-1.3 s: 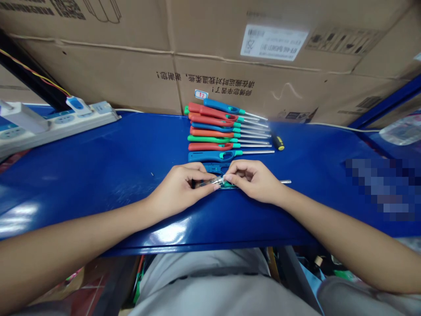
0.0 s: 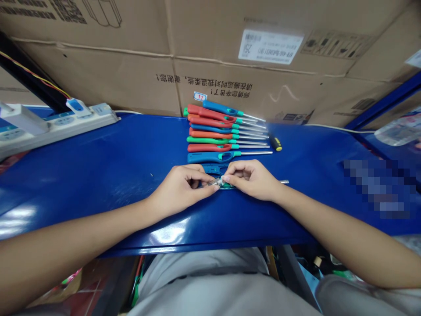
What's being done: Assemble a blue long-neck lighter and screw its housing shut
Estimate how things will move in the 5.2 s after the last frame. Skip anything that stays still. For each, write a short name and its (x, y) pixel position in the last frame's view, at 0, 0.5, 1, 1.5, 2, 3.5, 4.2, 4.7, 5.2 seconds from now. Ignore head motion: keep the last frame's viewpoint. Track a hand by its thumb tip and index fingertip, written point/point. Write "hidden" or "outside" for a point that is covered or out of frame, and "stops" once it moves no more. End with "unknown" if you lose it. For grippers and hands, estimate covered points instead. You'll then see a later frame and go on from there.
clear fuel tank: (209, 183) (210, 182) (210, 182) (201, 186) (203, 187) stops
left hand: (218, 186)/(219, 185) (219, 186)/(219, 184) (216, 187)/(217, 182) (208, 193)/(208, 187) (208, 188)/(211, 189) (206, 190)/(207, 192) (204, 190)/(202, 190) (204, 190)/(201, 191) (205, 188)/(205, 191)
right hand: (219, 179)/(227, 183) (220, 177)/(229, 181) (222, 174)/(226, 181) (224, 166)/(225, 176) (225, 167)/(225, 176) (227, 203)/(213, 191) (224, 207)/(214, 193) (224, 207)/(211, 194) (227, 197)/(213, 189)

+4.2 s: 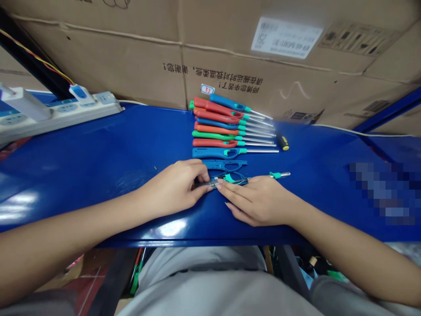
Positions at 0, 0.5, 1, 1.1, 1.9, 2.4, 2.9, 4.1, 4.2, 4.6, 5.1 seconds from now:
left hand: (209, 186)/(206, 186) (209, 186)/(205, 187) (210, 184)/(209, 187) (210, 184)/(209, 187) (213, 185)/(217, 180) (213, 190)/(229, 185) (212, 190)/(229, 186) (209, 190)/(227, 188) stops
right hand: (228, 204)/(218, 190) (228, 204)/(215, 191) (233, 195)/(218, 185) (234, 192)/(219, 185) (242, 182)/(237, 180) (239, 186)/(239, 185) (241, 181)/(238, 184) (244, 192)/(235, 191) (244, 193)/(232, 191) (240, 195)/(232, 192) (238, 196)/(232, 195)

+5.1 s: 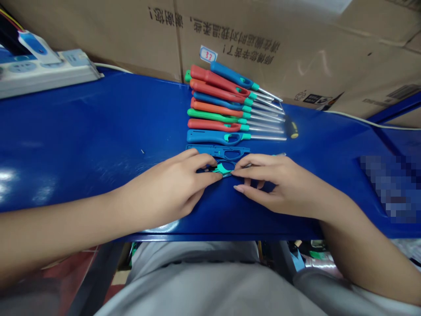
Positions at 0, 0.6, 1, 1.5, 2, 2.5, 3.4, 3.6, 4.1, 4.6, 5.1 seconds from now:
blue long-neck lighter body: (225, 169) (225, 170) (224, 170) (224, 171) (234, 171) (238, 172) (238, 178) stops
blue housing cover half: (216, 153) (216, 153) (216, 153) (216, 153) (216, 153) (216, 153) (216, 153) (216, 152) (219, 147) (223, 157) (225, 160)
left hand: (206, 183)/(224, 180) (207, 183)/(225, 180) (206, 183)/(225, 180) (205, 182)/(225, 179) (208, 180)/(229, 180) (205, 178)/(231, 179) (195, 147)/(199, 143) (197, 150)/(199, 146) (203, 153)/(203, 144) (202, 156)/(201, 155) (209, 170)/(214, 152)
right hand: (238, 188)/(231, 187) (238, 187)/(232, 186) (239, 188)/(230, 185) (236, 186)/(228, 185) (245, 170)/(233, 165) (265, 138)/(254, 133) (262, 143)/(255, 142) (243, 159)/(239, 153) (246, 153)/(248, 152) (244, 163)/(240, 149) (242, 169)/(234, 147)

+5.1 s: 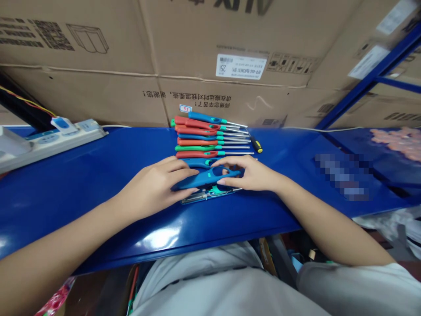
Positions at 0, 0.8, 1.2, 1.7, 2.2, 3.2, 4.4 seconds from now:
blue long-neck lighter body: (216, 191) (221, 189) (221, 188) (220, 189) (218, 184) (218, 175) (214, 177)
blue housing cover half: (206, 178) (210, 186) (208, 186) (207, 188) (207, 184) (207, 175) (204, 177)
left hand: (195, 188)/(198, 174) (198, 196)/(201, 183) (196, 194)/(199, 183) (196, 196)/(199, 186) (193, 192)/(199, 181) (198, 184)/(199, 172) (200, 187)/(200, 180)
right hand: (220, 183)/(212, 168) (222, 194)/(219, 182) (221, 193)/(218, 181) (220, 196)/(217, 184) (220, 189)/(214, 180) (223, 175)/(226, 175) (225, 178)/(221, 177)

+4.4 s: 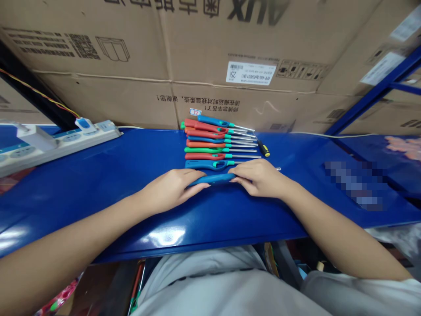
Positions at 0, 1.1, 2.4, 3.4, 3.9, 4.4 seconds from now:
blue long-neck lighter body: (222, 178) (207, 169) (217, 183) (225, 183) (228, 180) (232, 184)
blue housing cover half: (212, 178) (197, 170) (207, 183) (212, 182) (215, 180) (218, 185)
green nozzle collar: hidden (239, 164) (229, 180) (240, 179) stops
black and yellow screwdriver: (263, 148) (263, 148) (263, 148) (263, 148) (265, 145) (263, 126)
left hand: (208, 187)/(207, 180) (197, 175)/(193, 176) (209, 188)/(203, 193) (208, 190)/(208, 179) (202, 186)/(204, 177) (204, 194)/(211, 185)
right hand: (232, 179)/(228, 179) (239, 167)/(237, 165) (230, 180)/(229, 181) (239, 168)/(243, 167) (263, 154)/(263, 145) (276, 119)/(265, 120)

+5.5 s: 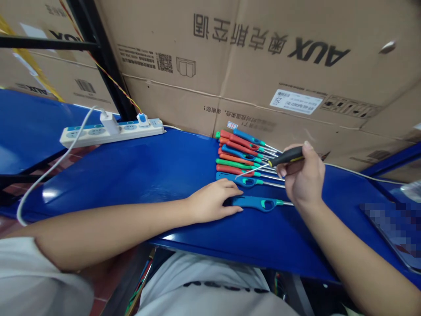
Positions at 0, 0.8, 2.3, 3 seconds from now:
black and yellow screwdriver: (278, 161) (278, 165) (274, 178) (270, 169)
tiny metal screw: hidden (239, 186) (245, 200) hidden
left hand: (242, 210)/(246, 196) (244, 191)/(243, 192) (244, 205)/(245, 208) (241, 208)/(246, 191)
right hand: (302, 141)/(287, 154) (299, 145)/(284, 159) (264, 187)/(270, 153) (259, 172)/(268, 147)

